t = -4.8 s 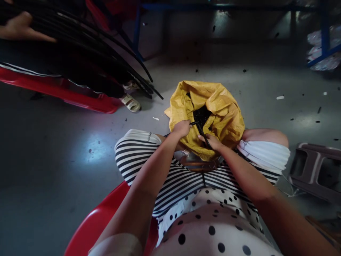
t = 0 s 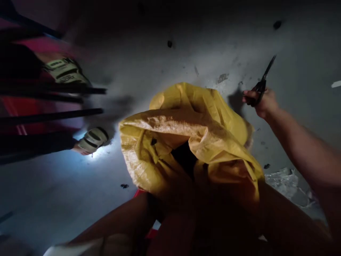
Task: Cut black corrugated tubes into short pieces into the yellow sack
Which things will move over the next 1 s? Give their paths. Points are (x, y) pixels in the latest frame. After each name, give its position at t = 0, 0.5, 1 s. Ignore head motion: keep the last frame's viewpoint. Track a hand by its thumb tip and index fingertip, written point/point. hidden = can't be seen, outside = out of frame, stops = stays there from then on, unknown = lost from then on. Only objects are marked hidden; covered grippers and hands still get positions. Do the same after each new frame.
black scissors: (261, 85) (205, 156) (206, 210)
black corrugated tube: hidden (157, 209) (150, 212)
right hand: (248, 86)/(248, 91) (201, 164)/(206, 160) (189, 218)/(204, 206)

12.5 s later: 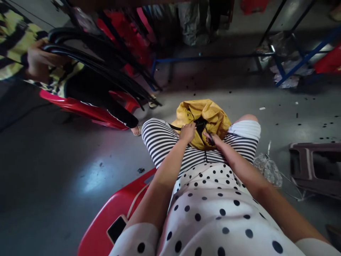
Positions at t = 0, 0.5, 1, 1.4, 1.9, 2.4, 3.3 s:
black corrugated tube: (180, 129) (181, 127) (172, 127) (184, 130) stops
left hand: (196, 126)/(195, 125) (199, 127)/(198, 125) (195, 128)/(195, 127) (192, 130)/(191, 129) (190, 128)/(190, 127) (192, 130)/(193, 129) (189, 129)/(189, 128)

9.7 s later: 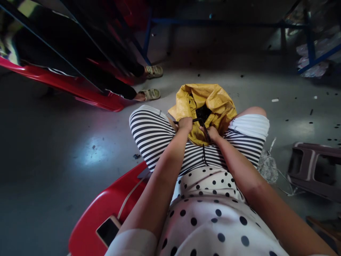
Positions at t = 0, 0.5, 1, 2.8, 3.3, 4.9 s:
left hand: (190, 122)/(191, 122) (190, 121)/(191, 121) (191, 121)/(192, 121) (192, 123)/(192, 123) (190, 123)/(191, 123) (182, 99)/(184, 97)

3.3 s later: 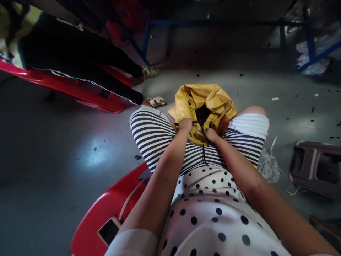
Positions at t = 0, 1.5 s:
left hand: (190, 123)/(191, 123) (181, 99)/(182, 97)

